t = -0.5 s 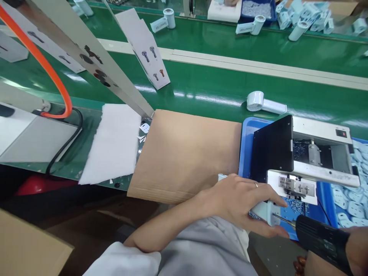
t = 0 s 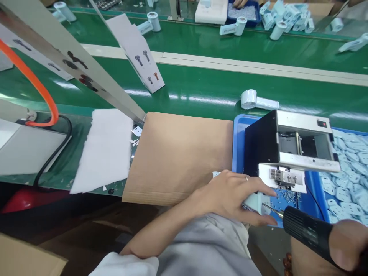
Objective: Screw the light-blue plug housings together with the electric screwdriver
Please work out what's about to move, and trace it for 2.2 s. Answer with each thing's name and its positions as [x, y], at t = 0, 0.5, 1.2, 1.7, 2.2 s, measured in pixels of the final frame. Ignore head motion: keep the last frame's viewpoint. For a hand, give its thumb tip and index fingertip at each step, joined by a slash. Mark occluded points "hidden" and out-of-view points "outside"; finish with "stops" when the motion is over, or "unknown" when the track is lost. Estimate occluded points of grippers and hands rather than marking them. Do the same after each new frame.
light-blue plug housing: [255, 202] [251, 198] stops
left hand: [282, 232]/[270, 195] [272, 226]/[265, 189] [268, 221]/[261, 189] [268, 222]/[259, 188] [271, 226]/[260, 190]

